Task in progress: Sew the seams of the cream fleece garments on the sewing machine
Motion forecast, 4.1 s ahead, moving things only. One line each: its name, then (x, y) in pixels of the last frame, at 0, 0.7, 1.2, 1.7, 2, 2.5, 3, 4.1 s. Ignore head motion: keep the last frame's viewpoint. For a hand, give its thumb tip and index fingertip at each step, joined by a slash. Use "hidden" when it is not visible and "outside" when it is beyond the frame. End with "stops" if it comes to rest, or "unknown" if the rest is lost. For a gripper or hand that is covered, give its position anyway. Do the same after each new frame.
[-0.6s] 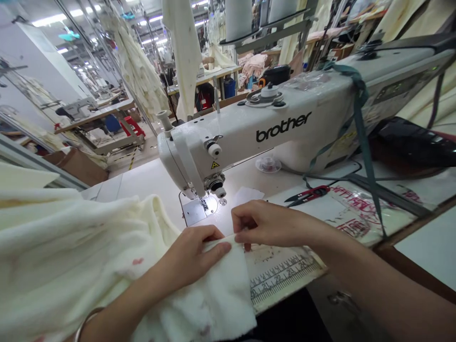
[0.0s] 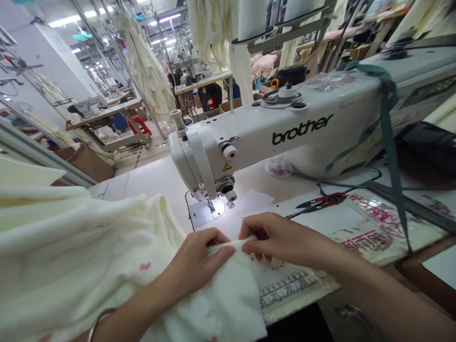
cream fleece garment with pink print: (114, 261) (105, 247) (106, 244) (102, 250) (102, 246) (103, 242) (99, 249) (95, 238)
left hand: (232, 247)/(229, 254) (207, 212)/(204, 219) (205, 209)/(202, 217) (204, 205)/(202, 208) stops

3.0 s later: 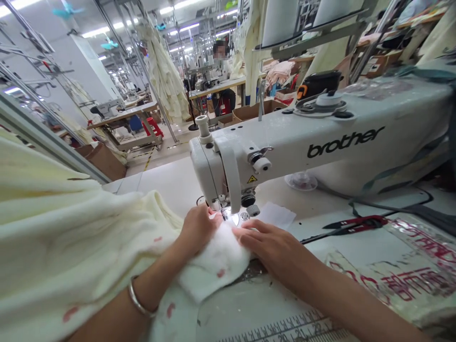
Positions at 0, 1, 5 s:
cream fleece garment with pink print: (110, 252) (108, 240) hidden
right hand: (252, 240)/(235, 244) (209, 272)/(216, 235) unknown

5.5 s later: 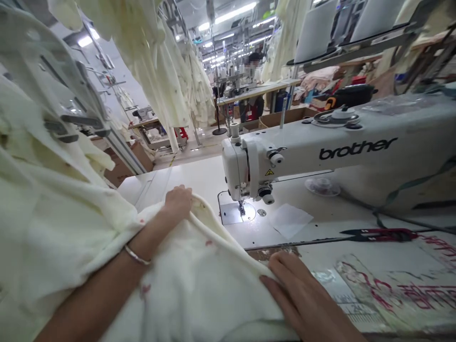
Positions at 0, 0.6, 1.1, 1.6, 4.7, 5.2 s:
cream fleece garment with pink print: (142, 276) (169, 246) (170, 248) (175, 246) (171, 220) (168, 220)
left hand: (191, 196)/(192, 198) (251, 277)/(247, 279) (274, 293)/(267, 281) (280, 282)/(273, 284) unknown
right hand: (266, 267)/(269, 279) (308, 311)/(300, 315) (303, 294)/(304, 299) (303, 288)/(301, 287) (266, 234)/(252, 239) (260, 229)/(247, 234)

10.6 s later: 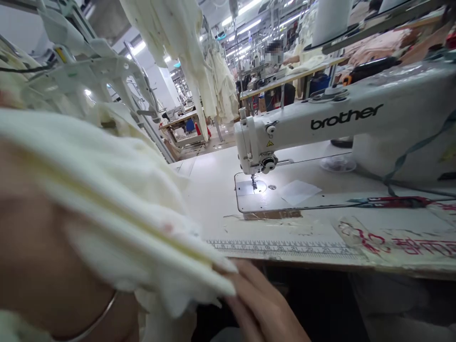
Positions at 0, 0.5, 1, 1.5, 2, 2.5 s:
cream fleece garment with pink print: (114, 199) (182, 214) (196, 194) (195, 197) stops
right hand: (239, 296)/(220, 282) (263, 213)/(262, 219) unknown

